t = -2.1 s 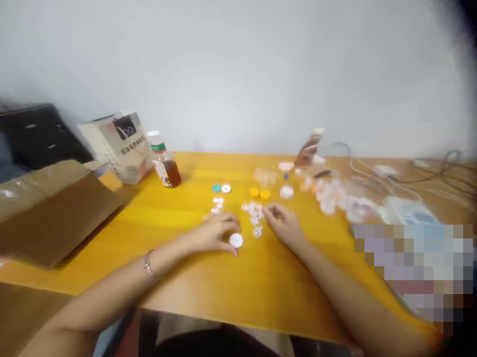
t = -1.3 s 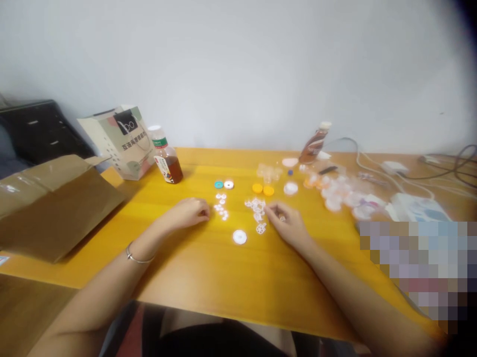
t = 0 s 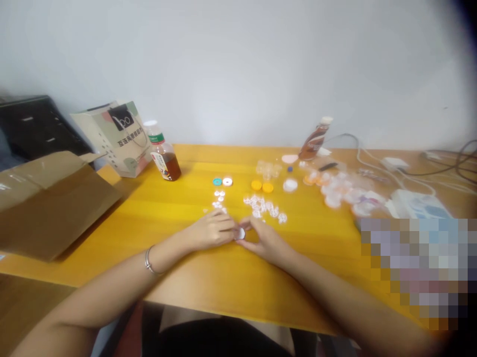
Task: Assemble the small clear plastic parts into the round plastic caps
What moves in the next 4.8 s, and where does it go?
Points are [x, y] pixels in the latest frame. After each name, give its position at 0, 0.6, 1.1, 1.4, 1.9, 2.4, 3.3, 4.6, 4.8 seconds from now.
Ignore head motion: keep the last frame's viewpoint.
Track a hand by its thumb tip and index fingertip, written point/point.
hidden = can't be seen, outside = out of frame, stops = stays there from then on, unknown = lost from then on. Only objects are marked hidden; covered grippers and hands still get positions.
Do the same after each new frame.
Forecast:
white round plastic cap: [240, 234] [240, 233] [239, 233] [239, 233] [239, 234] [241, 229] [240, 223] stops
left hand: [234, 237]/[240, 236] [230, 237]/[240, 231] [231, 238]/[241, 233] [230, 239]/[238, 237] [237, 236]/[236, 235] [238, 229]/[238, 227] [220, 203]/[222, 205] [222, 213]/[222, 214] [222, 216]/[221, 216]
right hand: [240, 240]/[240, 228] [241, 238]/[238, 231] [242, 238]/[238, 233] [241, 238]/[238, 237] [240, 239]/[235, 238] [241, 235]/[239, 228] [241, 229]/[242, 220] stops

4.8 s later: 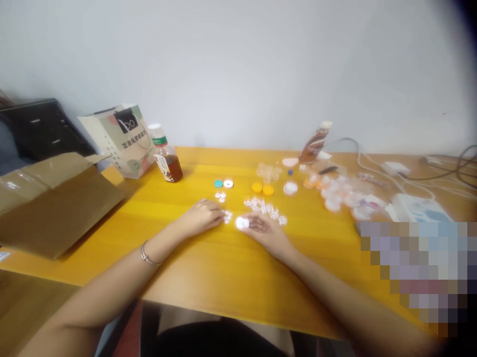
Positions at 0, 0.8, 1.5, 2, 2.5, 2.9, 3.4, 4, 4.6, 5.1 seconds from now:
left hand: [223, 218]/[222, 218] [234, 230]/[236, 231] [227, 219]/[236, 218] [240, 225]/[240, 221] [241, 227]/[239, 222] [229, 221]/[228, 219] [227, 222]/[228, 223] [225, 228]/[226, 229] [220, 232]/[223, 233] [229, 221]/[236, 215]

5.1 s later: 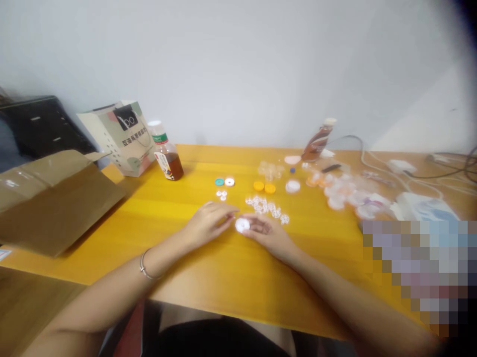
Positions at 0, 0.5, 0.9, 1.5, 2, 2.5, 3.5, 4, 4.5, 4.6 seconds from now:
white round plastic cap: [242, 225] [242, 229] [244, 229] [244, 229] [245, 224] [245, 224] [250, 218] hidden hidden hidden
orange round plastic cap: [259, 185] [259, 185] [259, 185] [259, 185] [259, 185] [260, 185] [244, 213] [246, 222] stops
left hand: [231, 219]/[238, 214] [234, 225]/[247, 218] [231, 231]/[247, 221] [232, 231]/[244, 223] [227, 203]/[232, 196] [262, 191]/[265, 186] [242, 219]/[247, 207] [244, 227]/[251, 214] [244, 229]/[246, 218] [244, 231]/[248, 218]
right hand: [244, 232]/[241, 218] [244, 235]/[239, 222] [247, 235]/[243, 218] [248, 234]/[245, 223] [248, 230]/[245, 216] [247, 230]/[245, 217] [249, 224]/[251, 212] [248, 230]/[248, 214] [249, 231]/[253, 215] [249, 231]/[254, 216]

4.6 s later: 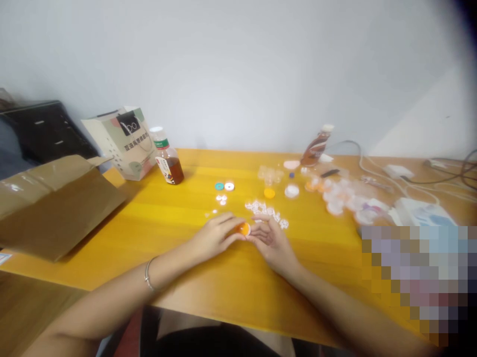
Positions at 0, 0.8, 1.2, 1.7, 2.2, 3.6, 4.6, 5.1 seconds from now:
orange round plastic cap: [244, 229] [238, 244] stops
small whitish plastic gear part: hidden hidden [262, 231] [262, 231] [258, 230] [248, 231] [248, 228] [248, 220]
left hand: [243, 236]/[247, 223] [243, 251]/[246, 243] [246, 258]/[248, 237] [255, 223]/[261, 225] [248, 220]/[251, 223] [243, 229]/[256, 225] [245, 225]/[250, 225] [242, 224]/[254, 215]
right hand: [248, 236]/[253, 221] [243, 244]/[244, 233] [286, 209]/[289, 212] [267, 221]/[269, 215] [260, 231]/[259, 235] [253, 230]/[251, 234] [251, 228]/[253, 233] [265, 214]/[267, 208]

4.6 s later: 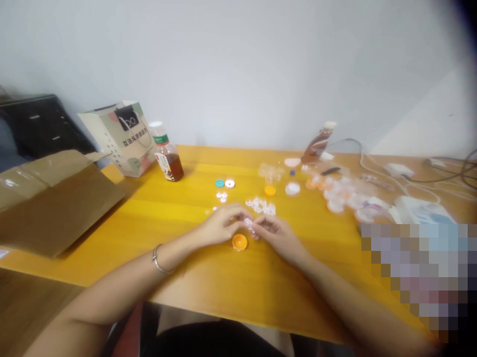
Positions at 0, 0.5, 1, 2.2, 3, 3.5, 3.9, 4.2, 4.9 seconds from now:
small whitish plastic gear part: [249, 225] [249, 217] [246, 219] [247, 222] [249, 222] [249, 224] [248, 221] [248, 220] [239, 226]
left hand: [246, 223]/[251, 223] [242, 221]/[255, 213] [244, 221]/[246, 220] [242, 221]/[253, 218] [244, 222]/[253, 216] [244, 223]/[256, 218] [244, 222]/[253, 218] [247, 220]/[252, 211] [240, 225]/[244, 224]
right hand: [252, 226]/[254, 231] [266, 211]/[268, 206] [261, 217]/[261, 209] [252, 227]/[249, 220] [253, 224]/[252, 221] [252, 225]/[251, 221] [253, 223]/[253, 222] [253, 222]/[253, 220] [241, 245]/[242, 235]

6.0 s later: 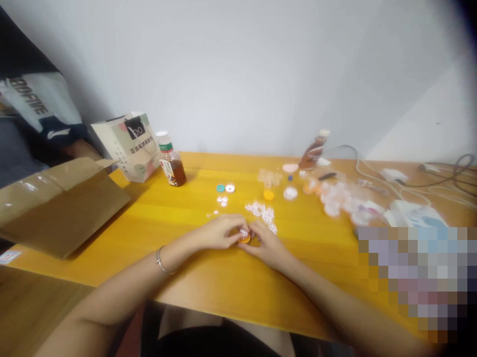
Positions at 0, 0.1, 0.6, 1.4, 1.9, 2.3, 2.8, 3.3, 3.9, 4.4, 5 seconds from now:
orange round plastic cap: [244, 238] [245, 238] [246, 237] [247, 234] [248, 226] [250, 229] stops
small whitish plastic gear part: [244, 233] [245, 234] [246, 233] [247, 232] [246, 221] hidden hidden hidden hidden hidden hidden
clear plastic dome cover: hidden hidden hidden [255, 186] [239, 212] [246, 222] [245, 222] [247, 225] [246, 227] [247, 223] [249, 220]
left hand: [243, 235]/[247, 237] [243, 236]/[249, 237] [270, 194]/[275, 186] [254, 186]/[260, 181] [238, 216]/[238, 203] [244, 223]/[245, 211] [246, 224]/[247, 214] [246, 225]/[249, 217] [248, 223]/[244, 219] [247, 225]/[247, 216] [244, 215]/[250, 207]
right hand: [241, 243]/[244, 238] [241, 243]/[245, 238] [242, 244]/[242, 235] [243, 245]/[243, 231] [245, 234]/[244, 223] [245, 234]/[243, 225] [245, 235]/[242, 226] [245, 236]/[242, 232] [245, 237]/[243, 234] [248, 236]/[249, 241] [249, 229]/[252, 238]

